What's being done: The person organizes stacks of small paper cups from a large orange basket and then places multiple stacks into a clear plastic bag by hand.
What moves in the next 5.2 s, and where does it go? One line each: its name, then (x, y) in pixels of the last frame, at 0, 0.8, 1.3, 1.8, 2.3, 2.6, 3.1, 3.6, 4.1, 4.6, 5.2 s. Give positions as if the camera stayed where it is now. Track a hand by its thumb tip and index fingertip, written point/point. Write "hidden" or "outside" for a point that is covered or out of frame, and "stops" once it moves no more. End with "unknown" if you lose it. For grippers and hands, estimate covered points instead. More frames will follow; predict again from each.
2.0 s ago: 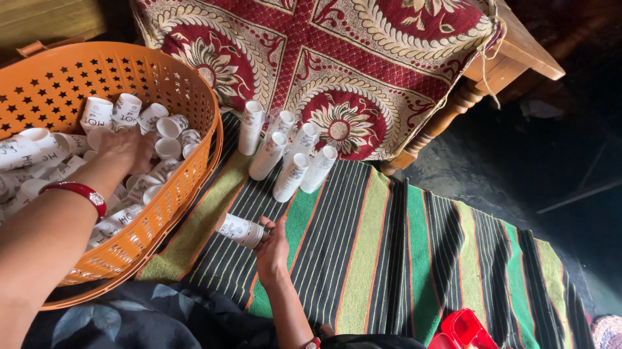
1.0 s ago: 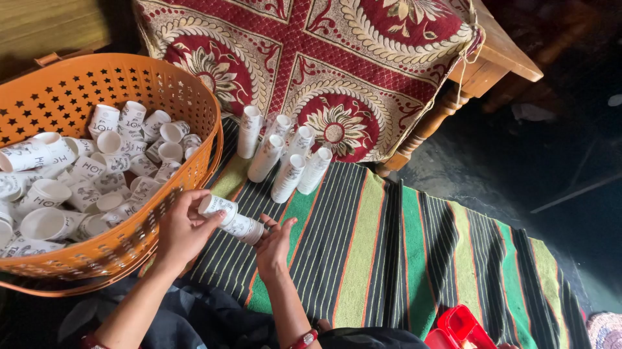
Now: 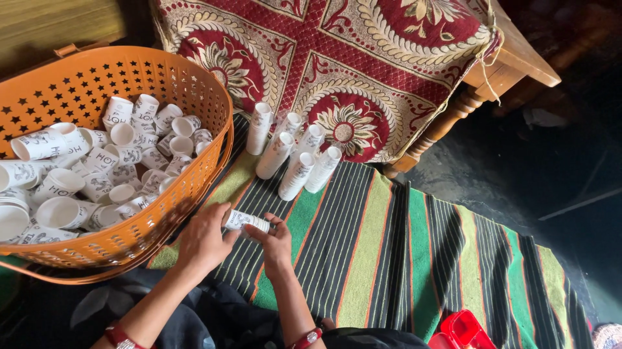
small white paper cup: (183, 127) hidden hidden (189, 94) (236, 200) (230, 210) hidden hidden hidden hidden hidden
left hand: (239, 226)/(229, 203) (178, 126)/(180, 110) (190, 138)/(185, 124) (194, 110)/(186, 90) (244, 209)/(227, 179) (238, 215)/(223, 190) (241, 230)/(228, 206) (188, 138)/(182, 128) (171, 152)/(185, 146) (173, 149)/(169, 154) (141, 130)/(148, 128)
right hand: (250, 228)/(266, 214) (248, 228)/(265, 216) (249, 227)/(266, 214) (249, 229)/(265, 216) (255, 224)/(267, 214) (267, 219)/(269, 215) (257, 224)/(269, 216) stops

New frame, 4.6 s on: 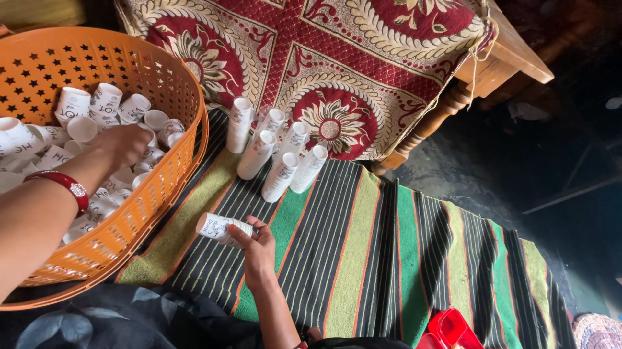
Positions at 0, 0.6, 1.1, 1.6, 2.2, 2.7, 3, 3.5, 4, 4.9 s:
small white paper cup: hidden hidden (145, 161) (203, 215) (194, 215) hidden hidden hidden hidden hidden
small white paper cup: (140, 148) (140, 148) (140, 148) (140, 148) (140, 148) (140, 148) (140, 148) (140, 148) (142, 144) (61, 293)
left hand: (143, 146)/(138, 151) (104, 125)/(112, 123) (157, 180)/(154, 143) (217, 224)/(185, 207) (207, 217)/(184, 197) (219, 236)/(202, 209) (153, 141)/(148, 142) (135, 158)/(144, 154) (133, 150)/(131, 148) (196, 204)/(165, 183)

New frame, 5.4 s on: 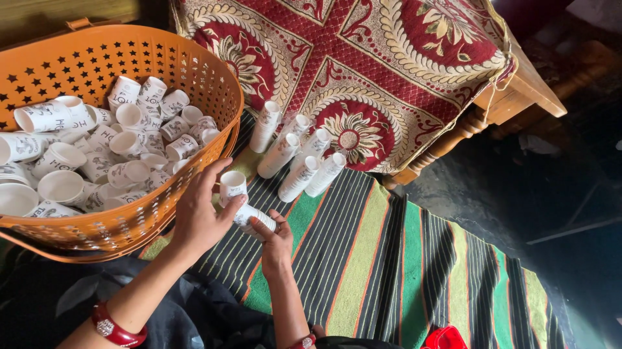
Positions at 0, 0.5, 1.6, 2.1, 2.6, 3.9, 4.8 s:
small white paper cup: (182, 147) (182, 147) hidden (185, 84) (226, 182) hidden hidden
left hand: (244, 198)/(227, 163) (244, 223)/(232, 200) (182, 157)/(179, 148) (193, 103)/(176, 64) (233, 193)/(206, 156) (182, 113)/(158, 107) (137, 143)/(123, 134)

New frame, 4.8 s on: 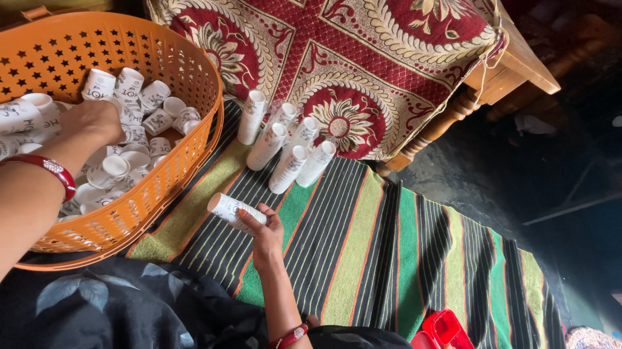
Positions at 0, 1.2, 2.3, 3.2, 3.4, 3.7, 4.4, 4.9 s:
left hand: (121, 137)/(106, 128) (218, 202)/(215, 174) (217, 195)/(201, 173) (217, 183)/(205, 182) (167, 108)/(132, 113) (127, 132)/(100, 128) (115, 128)/(114, 127) (107, 109)/(106, 108)

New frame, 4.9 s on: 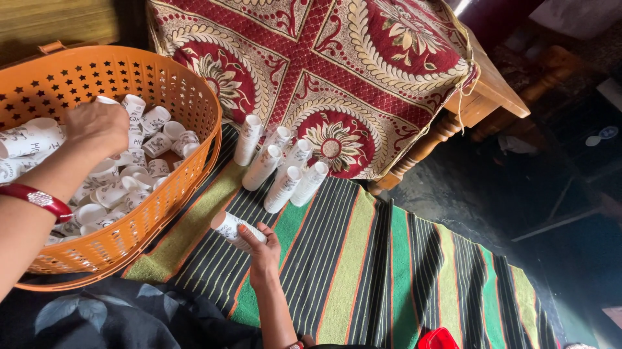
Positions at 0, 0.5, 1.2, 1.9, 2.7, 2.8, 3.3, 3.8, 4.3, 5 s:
small white paper cup: hidden (206, 205) (228, 220) hidden hidden hidden hidden hidden hidden hidden
small white paper cup: hidden hidden hidden hidden hidden hidden hidden (166, 151) (219, 214) hidden
left hand: (106, 135)/(105, 135) (215, 217)/(200, 189) (236, 235)/(216, 198) (196, 133)/(181, 134) (127, 160)/(121, 159) (127, 164)/(116, 162) (126, 177)/(108, 159) (183, 167)/(158, 138) (228, 221)/(215, 199) (200, 182)/(183, 167)

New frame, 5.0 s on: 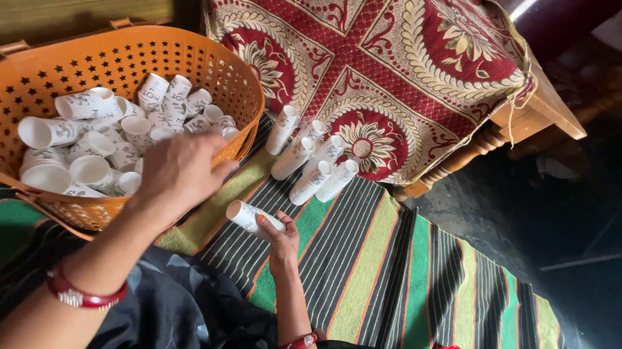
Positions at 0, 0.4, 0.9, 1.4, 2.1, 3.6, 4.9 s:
small white paper cup: hidden hidden hidden (203, 100) (239, 195) (239, 205) hidden
left hand: (233, 166)/(219, 150) (201, 131)/(182, 119) (185, 162)/(174, 142) (202, 119)/(193, 85) (248, 200)/(234, 178) (250, 205)/(234, 189) (176, 164)/(184, 167)

